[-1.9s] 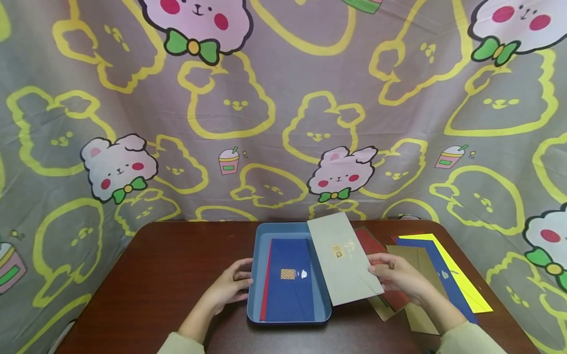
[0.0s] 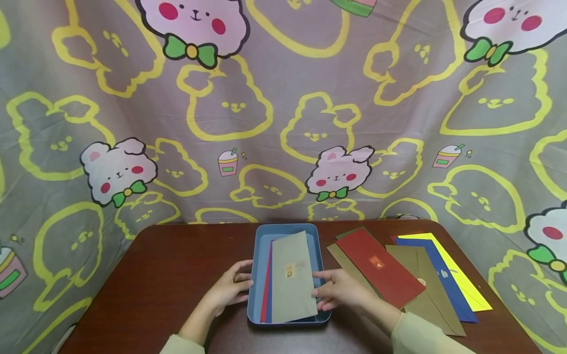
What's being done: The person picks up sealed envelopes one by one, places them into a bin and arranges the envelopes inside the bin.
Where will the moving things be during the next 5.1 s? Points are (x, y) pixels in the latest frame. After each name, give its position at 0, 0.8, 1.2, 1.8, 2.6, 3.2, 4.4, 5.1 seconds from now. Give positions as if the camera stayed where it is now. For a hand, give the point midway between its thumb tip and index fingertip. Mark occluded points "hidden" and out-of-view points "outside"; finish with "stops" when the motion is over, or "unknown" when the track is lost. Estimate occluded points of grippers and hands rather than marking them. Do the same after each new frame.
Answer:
right hand: (311, 285) (316, 287) (328, 276) (357, 261) (395, 266) (399, 278) (405, 277) (404, 274)

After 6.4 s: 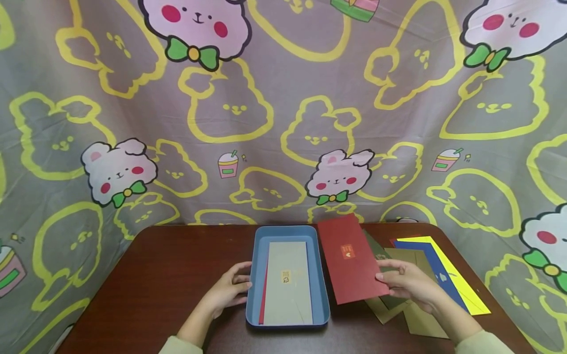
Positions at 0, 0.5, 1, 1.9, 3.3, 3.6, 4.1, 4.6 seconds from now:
dark red envelope: (352, 258) (333, 260) (312, 265) (299, 275) (287, 280) stops
right hand: (375, 270) (355, 273) (333, 281) (319, 289) (330, 270) (342, 264) (366, 262) (381, 270)

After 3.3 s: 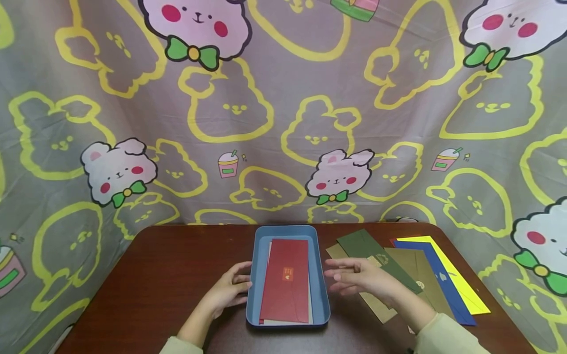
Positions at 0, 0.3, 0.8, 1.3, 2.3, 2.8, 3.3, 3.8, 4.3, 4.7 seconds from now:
dark green envelope: (373, 255) (373, 255) (373, 255) (373, 255) (377, 265) (376, 264) (378, 263) (379, 265) (377, 259) (364, 250)
right hand: (330, 270) (342, 264) (366, 262) (381, 270) (399, 284) (398, 278) (404, 272) (408, 269) (402, 264) (390, 261)

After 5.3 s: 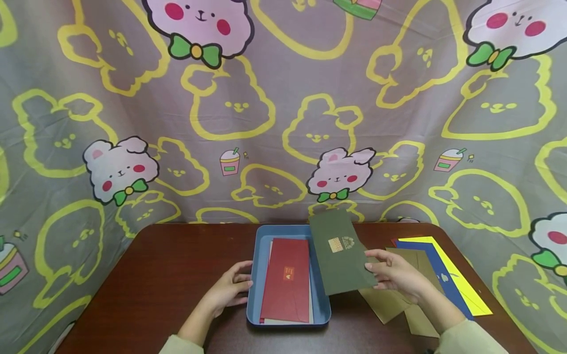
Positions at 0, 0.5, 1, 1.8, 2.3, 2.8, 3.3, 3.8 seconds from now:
dark green envelope: (341, 251) (320, 261) (306, 262) (295, 272) (289, 278) stops
right hand: (365, 260) (341, 269) (327, 274) (316, 280) (320, 277) (326, 272) (345, 260) (381, 256)

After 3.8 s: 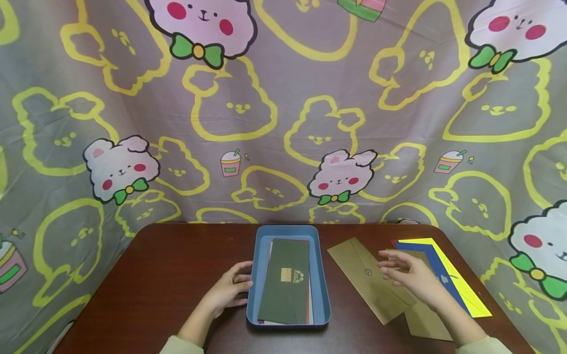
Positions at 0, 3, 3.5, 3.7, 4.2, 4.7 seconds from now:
gold envelope: (423, 315) hidden hidden hidden (403, 254) (363, 255)

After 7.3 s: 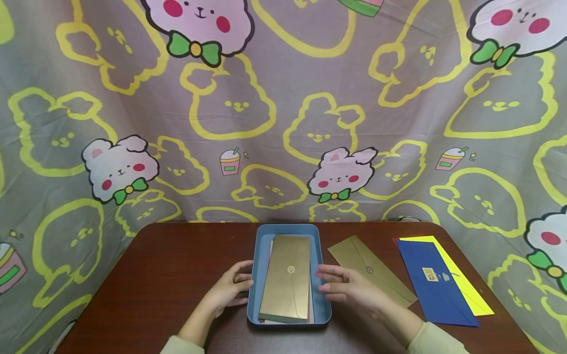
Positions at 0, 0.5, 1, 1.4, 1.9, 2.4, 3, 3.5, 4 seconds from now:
gold envelope: (370, 272) (370, 272) (370, 272) (370, 272) (370, 272) (374, 279) (375, 266) stops
right hand: (320, 278) (336, 254) (364, 244) (379, 259) (388, 274) (386, 279) (384, 274) (383, 271) (387, 268)

